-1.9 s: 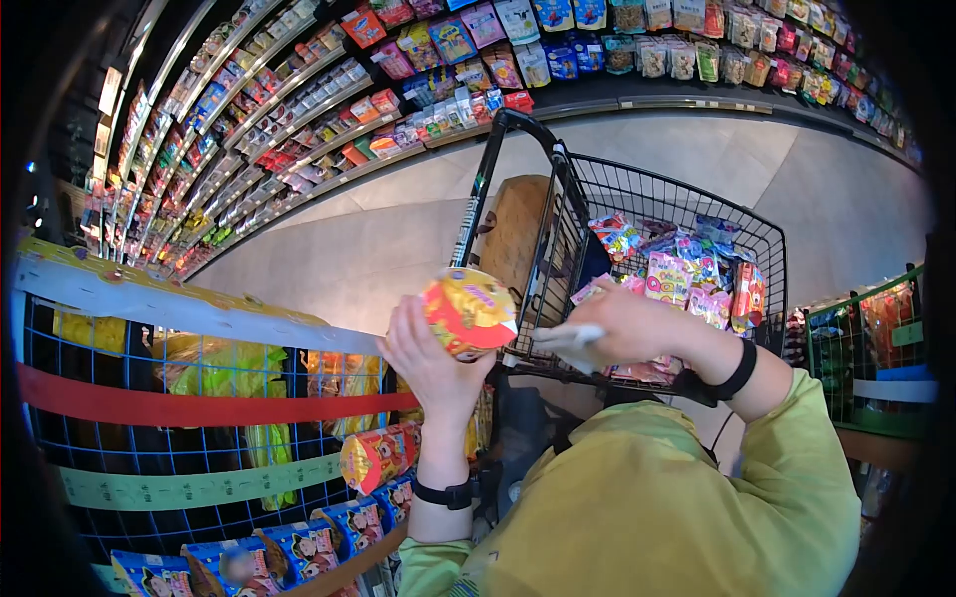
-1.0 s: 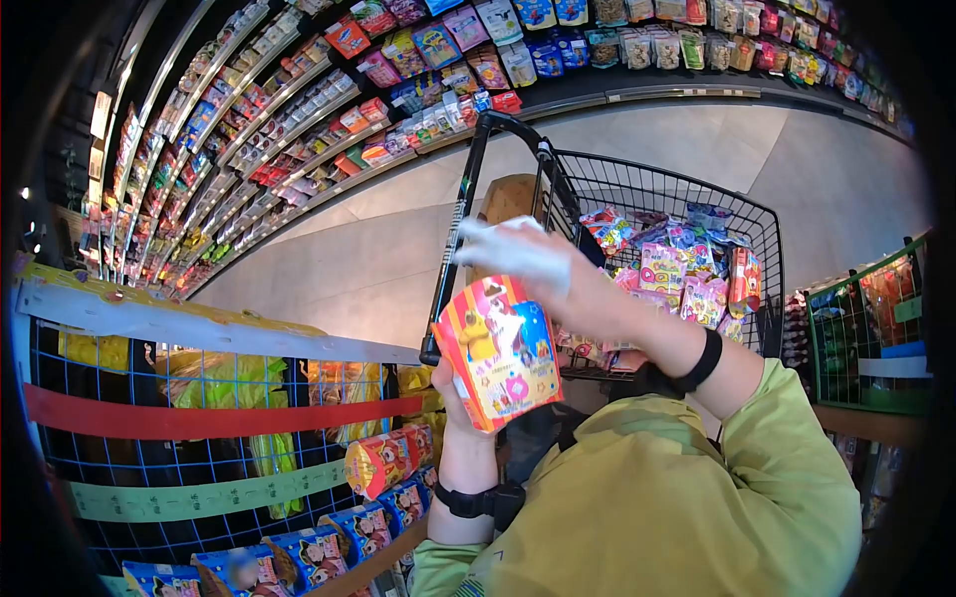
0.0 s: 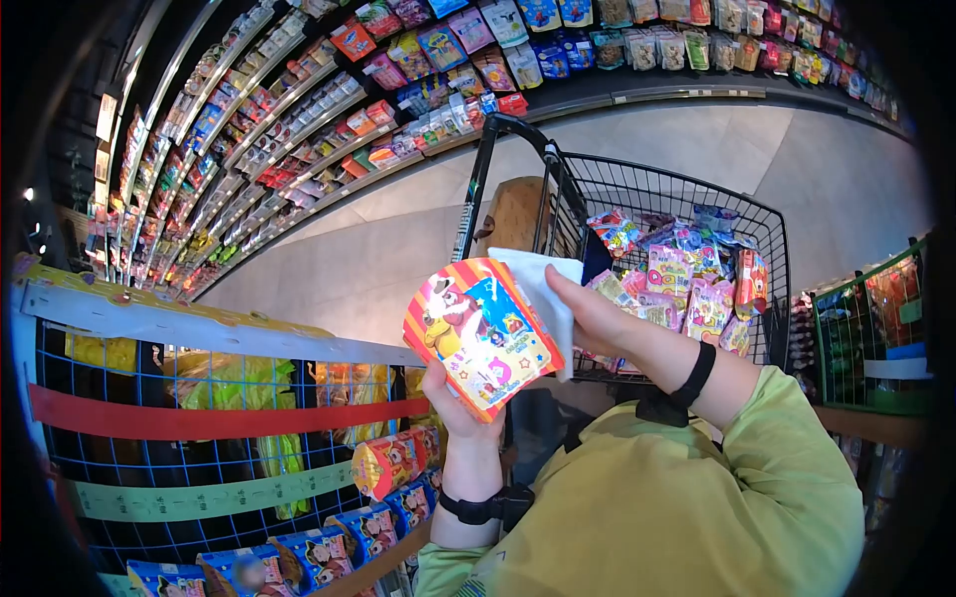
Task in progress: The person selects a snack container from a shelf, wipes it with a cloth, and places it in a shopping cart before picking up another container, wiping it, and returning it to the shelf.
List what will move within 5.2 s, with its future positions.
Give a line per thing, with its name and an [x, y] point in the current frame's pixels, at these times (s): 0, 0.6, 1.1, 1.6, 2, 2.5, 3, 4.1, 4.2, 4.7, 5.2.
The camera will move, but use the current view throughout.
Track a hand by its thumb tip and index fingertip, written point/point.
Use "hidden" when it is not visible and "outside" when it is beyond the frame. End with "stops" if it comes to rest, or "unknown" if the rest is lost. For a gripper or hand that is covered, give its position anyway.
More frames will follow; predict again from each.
red and yellow fries-shaped snack box: [481, 337] [466, 322] [471, 350] [455, 308] [475, 340] [474, 285] [436, 319] [528, 340] [516, 292] [531, 345] [518, 325]
white cloth: [545, 303] [505, 317] [503, 271] [480, 381] [526, 300] [474, 352] [597, 272] [554, 267] [524, 341] [560, 288] [623, 220]
left hand: [426, 358]/[457, 307] [443, 352]/[448, 301] [421, 393]/[482, 319] [433, 360]/[466, 321] [421, 366]/[466, 316] [448, 339]/[483, 303] [407, 344]/[437, 313] [528, 378]/[506, 331] [523, 366]/[502, 326] [520, 376]/[518, 335] [534, 376]/[494, 331]
right hand: [541, 274]/[512, 288] [502, 377]/[492, 294] [516, 302]/[493, 260] [516, 422]/[454, 397] [530, 287]/[508, 289] [508, 392]/[460, 358] [589, 298]/[571, 267] [584, 305]/[542, 277] [571, 378]/[517, 350] [601, 334]/[561, 295] [631, 250]/[602, 231]

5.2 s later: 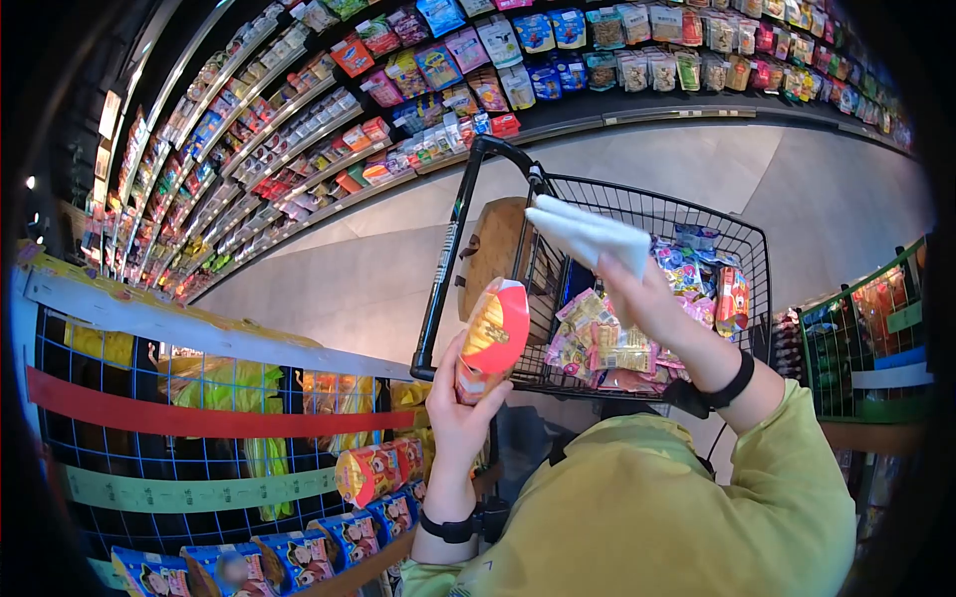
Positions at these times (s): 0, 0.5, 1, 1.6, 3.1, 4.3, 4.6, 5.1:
red and yellow fries-shaped snack box: [493, 337] [492, 365] [494, 347] [471, 362] [311, 487] [310, 491] [306, 489] [311, 483]
white cloth: [590, 239] [524, 341] [638, 286] [637, 348] stops
left hand: [507, 386]/[470, 343] [514, 395]/[492, 356] [505, 392]/[471, 350] [456, 399]/[459, 360] [250, 500]/[249, 489] [274, 488]/[266, 480] [268, 495]/[247, 489] [262, 499]/[223, 508]
right hand: [597, 266]/[572, 249] [551, 381]/[511, 338] [625, 314]/[619, 292] [573, 343]/[562, 306] [328, 484]/[297, 447] [323, 495]/[294, 465] [320, 494]/[292, 462] [324, 479]/[290, 439]

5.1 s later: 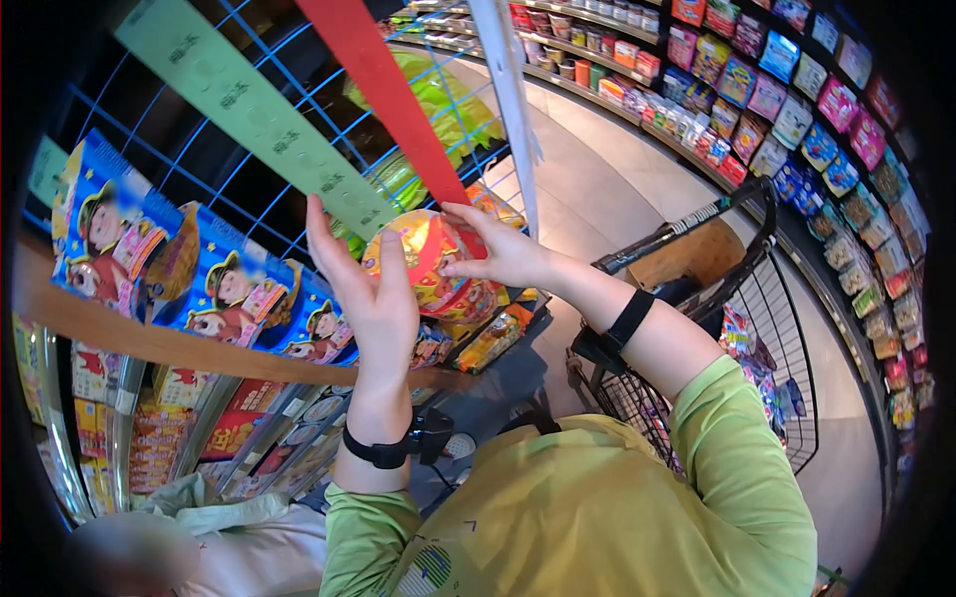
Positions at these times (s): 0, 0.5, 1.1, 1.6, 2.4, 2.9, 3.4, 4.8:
red and yellow fries-shaped snack box: [769, 461] [769, 461] [769, 461] [770, 465] [781, 400] [748, 371] [684, 323] [677, 287]
white cloth: [785, 432] [785, 432] [724, 430] [793, 514] [808, 492] [727, 363] [742, 317] [743, 271]
left hand: [386, 235]/[316, 200] [678, 294]/[696, 263] [770, 403]/[770, 397] [780, 461]/[772, 443] [776, 417]/[784, 388] [728, 370]/[728, 337] [676, 366]/[685, 299] [678, 310]/[667, 263]
right hand: [447, 274]/[447, 205] [810, 314]/[812, 292] [720, 447]/[727, 433] [817, 519]/[818, 513] [826, 493]/[828, 489] [728, 422]/[757, 366] [745, 346]/[742, 320] [733, 327]/[754, 275]

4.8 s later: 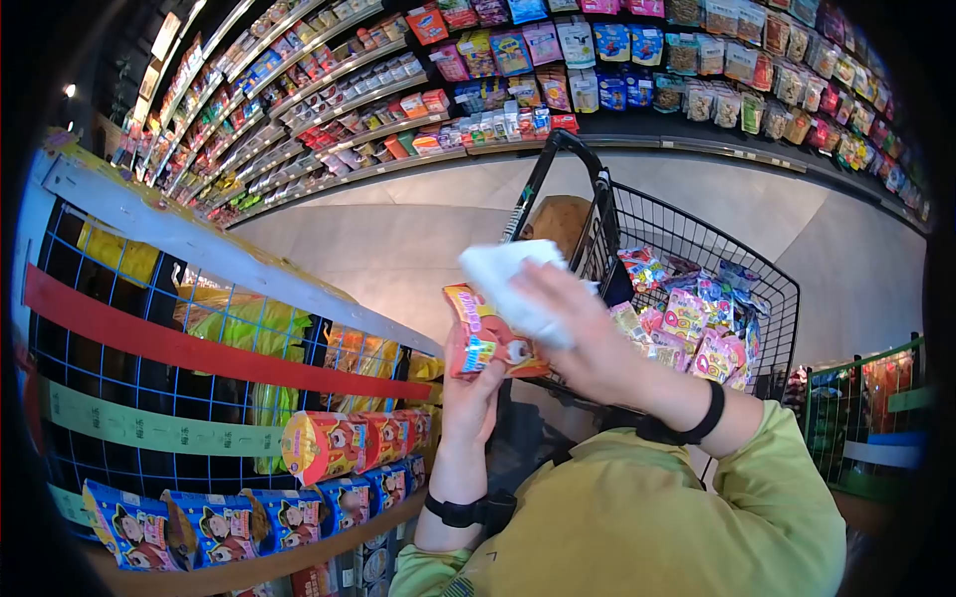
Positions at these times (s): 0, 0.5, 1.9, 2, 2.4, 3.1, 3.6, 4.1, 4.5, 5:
red and yellow fries-shaped snack box: [490, 334] [531, 319] [489, 358] [490, 356] [470, 307] [475, 312] [517, 310] [478, 303] [489, 342] [480, 334]
white cloth: [515, 288] [493, 372] [553, 348] [570, 351] [525, 316] [566, 332] [583, 332] [483, 364] [578, 236] [556, 281]
left hand: [492, 361]/[470, 322] [407, 373]/[474, 333] [473, 396]/[461, 343] [462, 386]/[456, 340] [444, 345]/[476, 318] [437, 371]/[457, 314] [524, 377]/[455, 320] [439, 364]/[490, 321] [440, 371]/[502, 325] [434, 366]/[492, 320]
right hand: [546, 339]/[523, 286] [542, 434]/[491, 408] [583, 376]/[545, 356] [607, 368]/[577, 351] [558, 375]/[520, 330] [564, 337]/[538, 327] [533, 350]/[531, 305] [527, 424]/[466, 394] [568, 294]/[552, 234] [554, 318]/[538, 270]

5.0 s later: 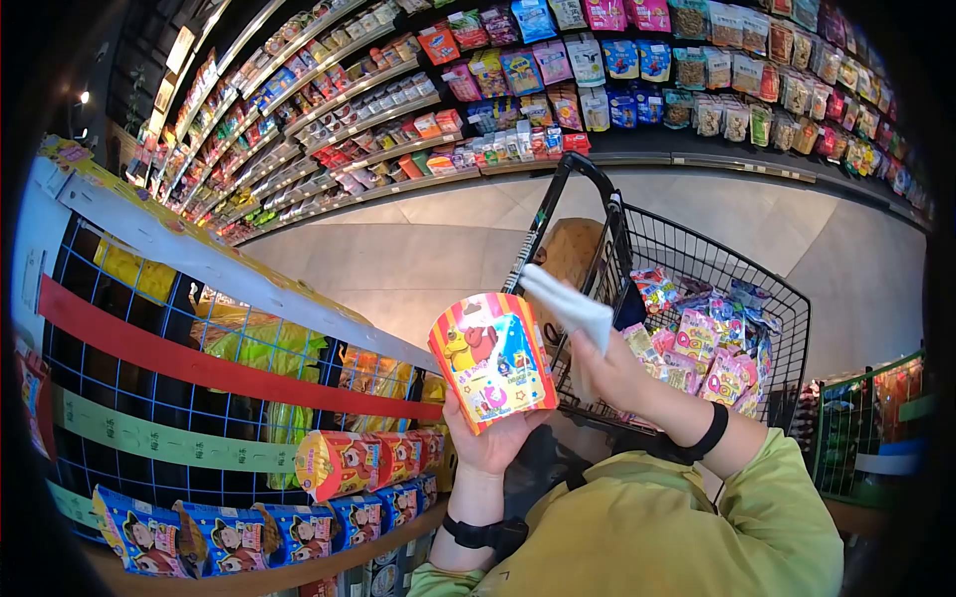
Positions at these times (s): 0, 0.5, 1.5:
red and yellow fries-shaped snack box: [493, 361] [503, 362] [534, 360]
white cloth: [568, 309] [563, 317] [598, 275]
left hand: [448, 392]/[505, 346] [449, 398]/[507, 348] [547, 418]/[496, 353]
right hand: [566, 345]/[550, 299] [565, 352]/[546, 314] [604, 295]/[592, 257]

